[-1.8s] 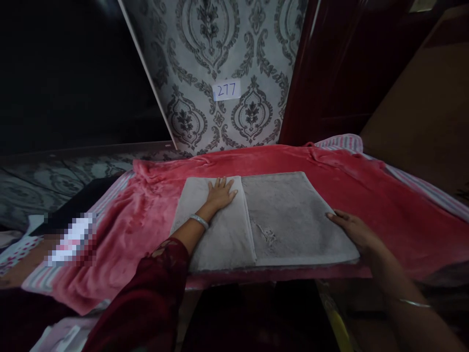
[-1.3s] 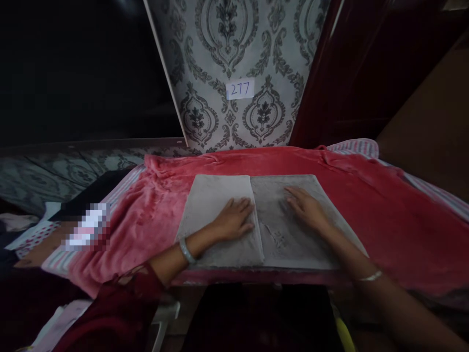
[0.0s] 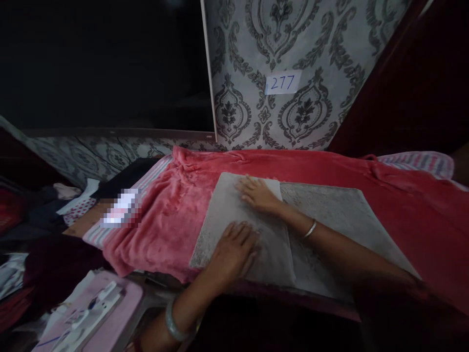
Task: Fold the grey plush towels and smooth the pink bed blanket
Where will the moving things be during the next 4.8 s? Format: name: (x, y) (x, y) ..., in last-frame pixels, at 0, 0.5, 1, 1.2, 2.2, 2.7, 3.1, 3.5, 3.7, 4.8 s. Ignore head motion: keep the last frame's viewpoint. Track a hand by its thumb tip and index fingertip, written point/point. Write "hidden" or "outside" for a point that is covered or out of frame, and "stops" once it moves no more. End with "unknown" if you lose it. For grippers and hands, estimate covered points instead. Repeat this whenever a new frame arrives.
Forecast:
left hand: (259, 259)/(265, 240) (254, 273)/(264, 246) (251, 268)/(255, 242) (231, 260)/(234, 238) (234, 259)/(240, 241) (273, 287)/(287, 262) (269, 282)/(290, 268) (268, 279)/(290, 266) (276, 285)/(293, 267) (267, 286)/(279, 262)
right hand: (242, 197)/(235, 186) (230, 189)/(226, 180) (229, 187)/(225, 177) (215, 221)/(205, 213) (231, 202)/(223, 191) (247, 196)/(242, 185) (253, 182)/(249, 174) (250, 199)/(245, 185) (252, 229)/(243, 212) (244, 214)/(236, 201)

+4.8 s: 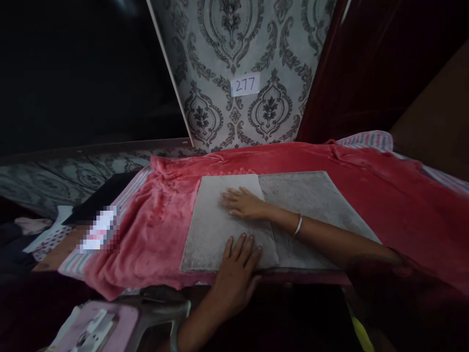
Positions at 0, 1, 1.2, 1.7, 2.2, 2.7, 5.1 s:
grey plush towel: (271, 219) (271, 219) (271, 219) (271, 219) (271, 219) (271, 219) (232, 222)
left hand: (256, 274)/(264, 249) (236, 265)/(242, 245) (229, 260)/(233, 238) (230, 263)/(234, 240) (225, 257)/(233, 237) (225, 255)/(233, 237) (213, 198)/(207, 183)
right hand: (228, 212)/(219, 202) (210, 205)/(204, 196) (202, 216)/(193, 206) (203, 191)/(201, 183) (228, 214)/(222, 200) (248, 185)/(246, 176) (255, 207)/(249, 200)

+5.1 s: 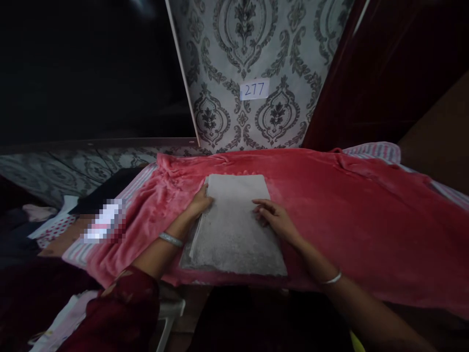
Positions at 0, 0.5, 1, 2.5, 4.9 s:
grey plush towel: (234, 223) (237, 222) (236, 221) (237, 222) (284, 206)
left hand: (216, 198)/(211, 182) (220, 183)/(212, 173) (218, 184)/(212, 171) (204, 224)/(192, 208) (228, 182)/(224, 183)
right hand: (258, 210)/(252, 203) (264, 198)/(265, 187) (263, 190)/(263, 177) (263, 199)/(264, 183) (332, 188)/(330, 185)

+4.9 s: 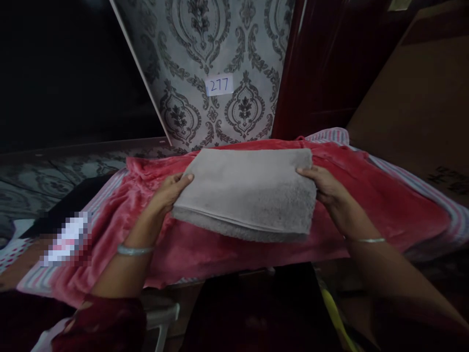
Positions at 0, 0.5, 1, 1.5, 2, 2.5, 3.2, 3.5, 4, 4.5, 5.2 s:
grey plush towel: (248, 192) (243, 204) stops
left hand: (198, 178)/(198, 180) (201, 196)/(198, 199) (208, 178)/(201, 176) (224, 177)/(219, 165) (252, 193)/(248, 181) (210, 185)/(207, 180) (246, 215)/(245, 199) (225, 215)/(220, 198) (234, 216)/(230, 200) unknown
right hand: (291, 171)/(291, 169) (277, 194)/(275, 190) (275, 195)/(273, 190) (270, 175)/(270, 162) (256, 186)/(254, 177) (255, 186)/(254, 177) (253, 209)/(249, 196) (253, 208)/(249, 196) (275, 206)/(268, 194) (272, 216)/(266, 202) (264, 185)/(261, 173)

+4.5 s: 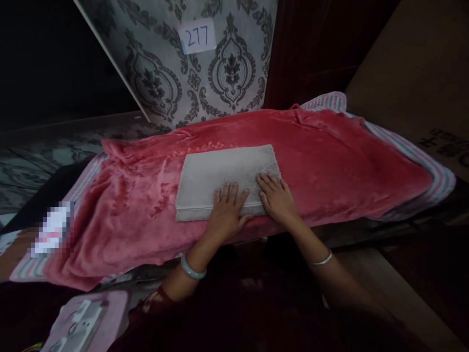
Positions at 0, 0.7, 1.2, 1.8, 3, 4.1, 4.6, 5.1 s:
grey plush towel: (230, 182) (230, 182) (230, 182) (230, 182) (230, 182) (227, 183) (223, 175) (222, 157)
right hand: (261, 191)/(255, 179) (253, 161)/(250, 148) (243, 155)/(245, 150) (244, 154)/(245, 149) (247, 153)/(246, 152) (259, 147)/(260, 151) (261, 141)/(262, 137) (272, 163)/(271, 156)

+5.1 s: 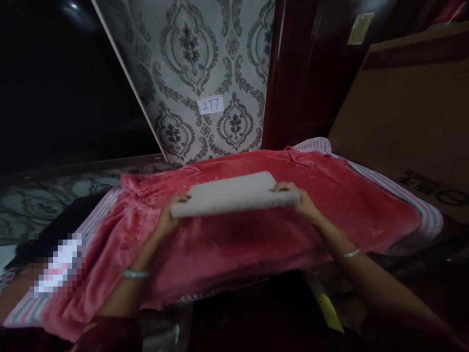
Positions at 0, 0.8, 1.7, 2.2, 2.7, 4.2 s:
grey plush towel: (233, 195) (236, 214) (234, 217) stops
left hand: (192, 209)/(187, 200) (202, 202)/(199, 196) (197, 196)/(188, 193) (192, 199)/(193, 194) (194, 194)/(192, 190) (208, 201)/(204, 194)
right hand: (275, 199)/(275, 193) (266, 196)/(264, 193) (256, 189)/(257, 177) (247, 190)/(248, 183) stops

